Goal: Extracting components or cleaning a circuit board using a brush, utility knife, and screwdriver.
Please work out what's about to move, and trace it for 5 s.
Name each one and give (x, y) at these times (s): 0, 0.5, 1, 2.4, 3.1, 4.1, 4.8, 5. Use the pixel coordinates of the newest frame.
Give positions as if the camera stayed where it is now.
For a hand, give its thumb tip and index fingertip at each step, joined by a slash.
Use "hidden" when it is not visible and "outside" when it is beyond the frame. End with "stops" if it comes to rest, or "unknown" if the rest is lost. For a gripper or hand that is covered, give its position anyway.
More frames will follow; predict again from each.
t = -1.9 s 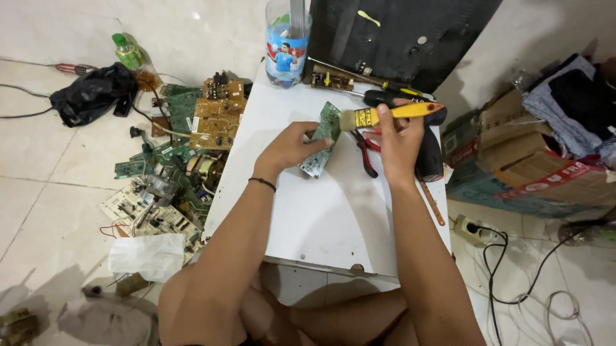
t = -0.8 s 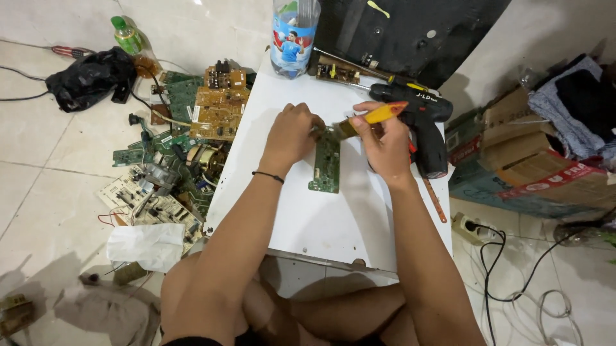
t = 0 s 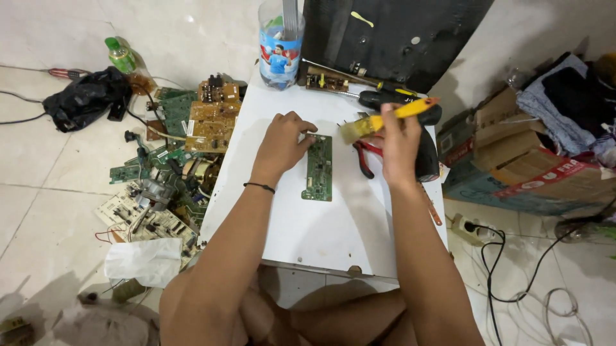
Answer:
yellow paintbrush: (385, 119) (350, 127) (343, 136) (362, 118) (381, 115) (359, 129) stops
left hand: (308, 140)/(314, 132) (306, 144)/(309, 137) (307, 143)/(310, 132) (310, 148)/(312, 136) (312, 144)/(314, 126) (319, 123)/(321, 124) (315, 120)/(316, 119) (313, 120)/(315, 120)
right hand: (389, 104)/(389, 105) (340, 129)/(339, 117) (325, 145)/(323, 138) (352, 118)/(351, 106) (380, 103)/(373, 105) (341, 124)/(338, 124) stops

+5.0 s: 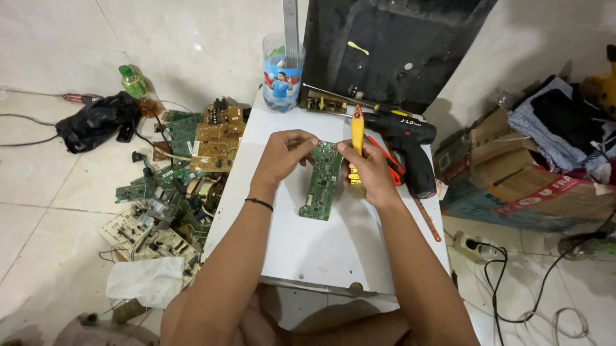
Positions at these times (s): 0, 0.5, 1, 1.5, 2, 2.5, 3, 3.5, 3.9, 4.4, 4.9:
green circuit board: (321, 180) (329, 173) (321, 145) (337, 133) (331, 127) (313, 128) (311, 136) (301, 130) (306, 129) (309, 127) (300, 135)
yellow paintbrush: (357, 149) (363, 147) (348, 152) (361, 148) (356, 149) (347, 150) (334, 169) (327, 183) stops
red and black needle-nose pliers: (366, 168) (366, 168) (366, 168) (366, 168) (366, 168) (366, 168) (366, 168) (359, 150) (351, 148) (342, 136) (325, 146)
left hand: (314, 143)/(316, 142) (320, 155)/(321, 156) (313, 140)/(310, 134) (320, 160)/(323, 152) (323, 158)/(322, 152) (309, 131)/(308, 134) (308, 132)/(303, 134) (300, 124)/(298, 127) (299, 126)/(298, 127) (302, 122)/(299, 118) (294, 127)/(294, 120)
right hand: (339, 144)/(339, 148) (346, 139)/(345, 144) (329, 154)/(334, 153) (340, 144)/(345, 144) (338, 147)/(341, 145) (330, 151)/(332, 152) (329, 167)/(328, 156) (351, 150)/(353, 143) (349, 155)/(354, 144) (343, 140)/(338, 124) (329, 154)/(321, 137)

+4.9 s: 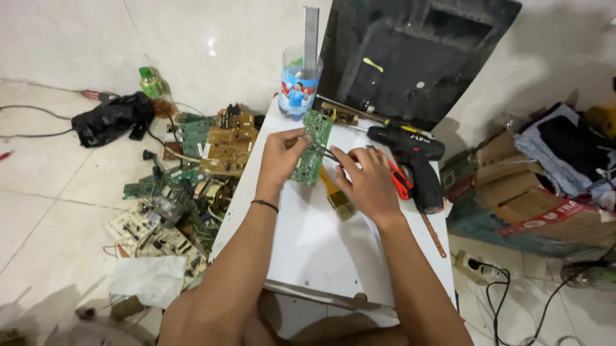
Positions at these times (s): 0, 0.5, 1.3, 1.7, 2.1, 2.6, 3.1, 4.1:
green circuit board: (311, 147) (307, 150) (309, 152) (323, 156) (331, 166) (315, 154) (323, 157) (318, 163)
red and black needle-nose pliers: (339, 161) (335, 165) (344, 169) (370, 155) (366, 156) (356, 164) (355, 166) (361, 165)
left hand: (306, 139)/(306, 133) (303, 139)/(301, 132) (307, 141)/(302, 133) (323, 150)/(318, 139) (339, 159)/(325, 152) (318, 141)/(314, 130) (330, 146)/(324, 134) (324, 148)/(322, 139)
right hand: (339, 168)/(333, 151) (334, 172)/(326, 156) (336, 174)/(336, 161) (355, 158)/(355, 146) (347, 161)/(352, 149) (342, 167)/(345, 157) (340, 163)/(337, 158) (348, 162)/(344, 162)

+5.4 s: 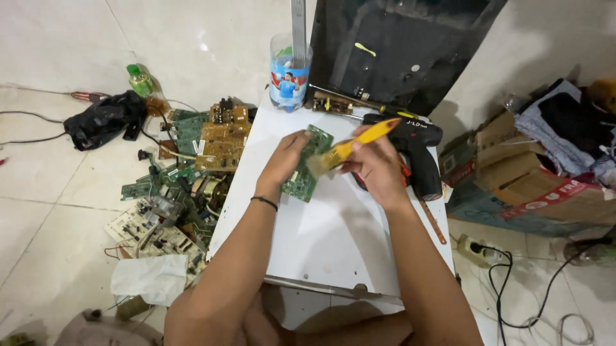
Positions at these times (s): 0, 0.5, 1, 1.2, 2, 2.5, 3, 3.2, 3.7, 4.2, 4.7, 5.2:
green circuit board: (307, 163) (308, 170) (308, 175) (307, 173) (315, 172) (312, 127) (306, 131) (309, 135) (313, 144) (318, 155) (318, 160) (312, 163)
yellow paintbrush: (351, 148) (371, 134) (367, 144) (370, 135) (365, 153) (365, 150) (359, 146) (384, 134) (380, 139) (371, 143) (373, 140) (376, 138)
left hand: (311, 132)/(303, 132) (312, 140)/(313, 140) (312, 141)/(316, 144) (314, 140)/(316, 143) (331, 142)/(336, 156) (306, 122)/(314, 127) (309, 129)/(311, 140) (311, 133)/(313, 144) (313, 139)/(314, 152) (315, 148)/(315, 161) (315, 150)/(315, 162) (309, 134)/(331, 155)
right hand: (355, 142)/(355, 132) (366, 136)/(368, 125) (375, 136)/(373, 127) (365, 140)/(368, 129) (344, 149)/(344, 149) (346, 140)/(348, 140) (360, 136)/(351, 127) (372, 130)/(371, 118) (363, 134)/(364, 122) (355, 138)/(354, 127) (359, 137)/(359, 124) (359, 136)/(359, 122)

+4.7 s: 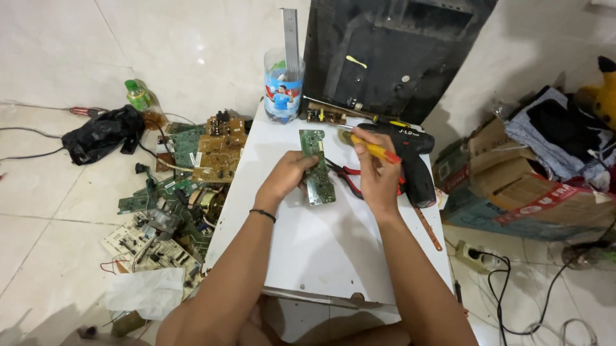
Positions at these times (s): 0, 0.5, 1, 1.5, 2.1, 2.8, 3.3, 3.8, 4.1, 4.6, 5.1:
green circuit board: (317, 167) (310, 171) (308, 176) (309, 178) (308, 175) (309, 175) (307, 174) (308, 173) (308, 168) (305, 171) (307, 159)
yellow paintbrush: (369, 147) (371, 146) (351, 157) (351, 168) (362, 147) (355, 160) (341, 163) (357, 152) (342, 174) (340, 170) (375, 151)
left hand: (313, 158)/(314, 169) (307, 142)/(329, 162) (305, 150)/(317, 168) (316, 147)/(306, 156) (308, 149)/(322, 167) (309, 149)/(318, 170) (305, 146)/(317, 160) (305, 146)/(318, 160) (322, 135)/(313, 150) (309, 140)/(297, 151) (300, 132)/(322, 178)
right hand: (355, 145)/(355, 132) (355, 144)/(355, 130) (344, 156)/(335, 150) (354, 152)/(335, 150) (355, 145)/(351, 133) (370, 144)/(350, 137) (342, 156)/(331, 147) (352, 150)/(346, 141) (346, 159)/(326, 158) (342, 164)/(331, 157) (395, 131)/(373, 136)

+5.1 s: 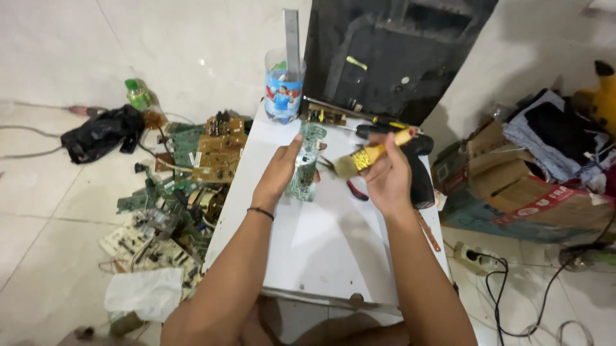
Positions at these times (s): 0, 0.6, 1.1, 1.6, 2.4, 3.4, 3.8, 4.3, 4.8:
green circuit board: (306, 161) (304, 144) (327, 143) (332, 143) (334, 145) (332, 151) stops
yellow paintbrush: (373, 154) (348, 169) (376, 155) (380, 156) (380, 156) (376, 159) stops
left hand: (299, 134)/(321, 180) (294, 132)/(291, 132) (287, 131)/(295, 134) (291, 134)/(304, 135) (293, 137)/(307, 136) (306, 135)/(312, 136) (315, 142)/(309, 140) (322, 152)/(308, 140) (318, 151)/(309, 139)
right hand: (393, 134)/(371, 138) (325, 174)/(329, 170) (362, 144)/(361, 147) (380, 139)/(367, 154) (380, 139)/(369, 154) (367, 137)/(362, 150) (362, 141)/(358, 149) (361, 143)/(354, 152) (360, 143)/(354, 155)

